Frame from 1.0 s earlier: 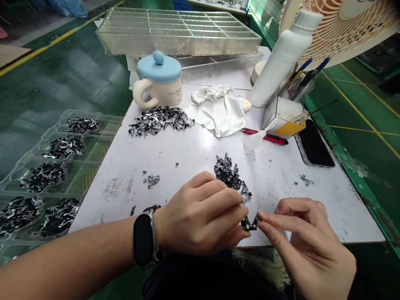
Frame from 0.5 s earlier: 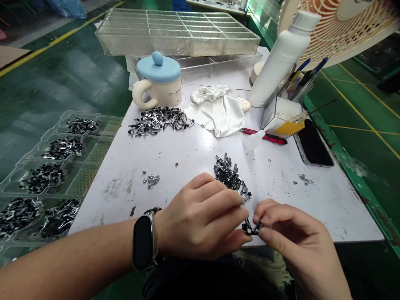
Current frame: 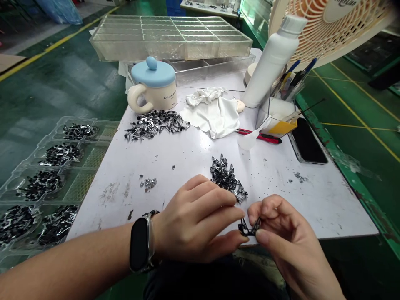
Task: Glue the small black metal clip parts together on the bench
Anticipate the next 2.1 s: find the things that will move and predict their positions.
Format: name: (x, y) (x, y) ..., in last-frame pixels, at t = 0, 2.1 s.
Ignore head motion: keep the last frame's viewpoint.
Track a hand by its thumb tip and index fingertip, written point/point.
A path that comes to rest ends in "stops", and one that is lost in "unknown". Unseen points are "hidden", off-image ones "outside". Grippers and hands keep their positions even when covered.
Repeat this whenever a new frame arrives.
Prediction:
thin black applicator stick: (302, 112) (320, 187)
left hand: (244, 235)/(241, 214) (247, 220)/(236, 206)
right hand: (259, 231)/(265, 219) (339, 171)/(374, 160)

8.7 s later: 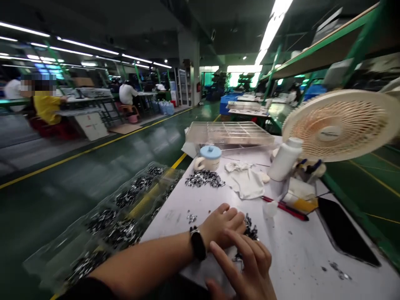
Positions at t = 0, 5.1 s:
left hand: (241, 227)/(239, 228) (249, 248)/(253, 237)
right hand: (217, 267)/(215, 246) (277, 237)/(274, 231)

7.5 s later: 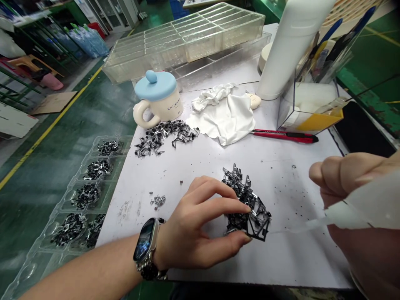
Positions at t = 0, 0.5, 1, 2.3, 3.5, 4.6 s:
small black metal clip: (258, 229) (258, 230) (258, 233) hidden (272, 281) (264, 273)
small translucent glue bottle with nozzle: hidden hidden (370, 139) (266, 145) stops
left hand: (249, 237)/(250, 212) (248, 237)/(251, 212) (248, 237)/(252, 216) outside (264, 280)/(267, 262) (264, 278)/(262, 258)

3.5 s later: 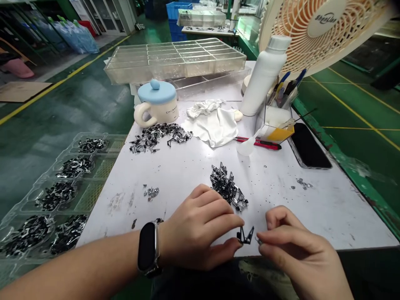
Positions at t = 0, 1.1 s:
right hand: (258, 244)/(258, 239) (244, 237)/(247, 237)

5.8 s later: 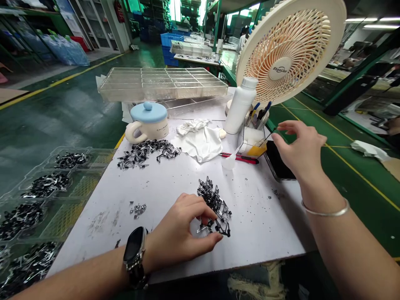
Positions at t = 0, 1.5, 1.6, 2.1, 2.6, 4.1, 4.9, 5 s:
small black metal clip: (223, 228) (224, 239) (224, 238) (225, 240) (226, 241) (227, 243) (228, 245) (228, 246)
left hand: (218, 234)/(216, 224) (219, 243)/(218, 228) (219, 245)/(219, 230) (219, 244)/(220, 230) (219, 243)/(220, 229) (221, 247)/(220, 232) stops
right hand: (279, 134)/(282, 127) (246, 244)/(239, 238) (245, 241)/(239, 235) (241, 237)/(236, 233) (242, 239)/(237, 232) (242, 243)/(237, 234) (241, 246)/(237, 242) (240, 246)/(237, 243)

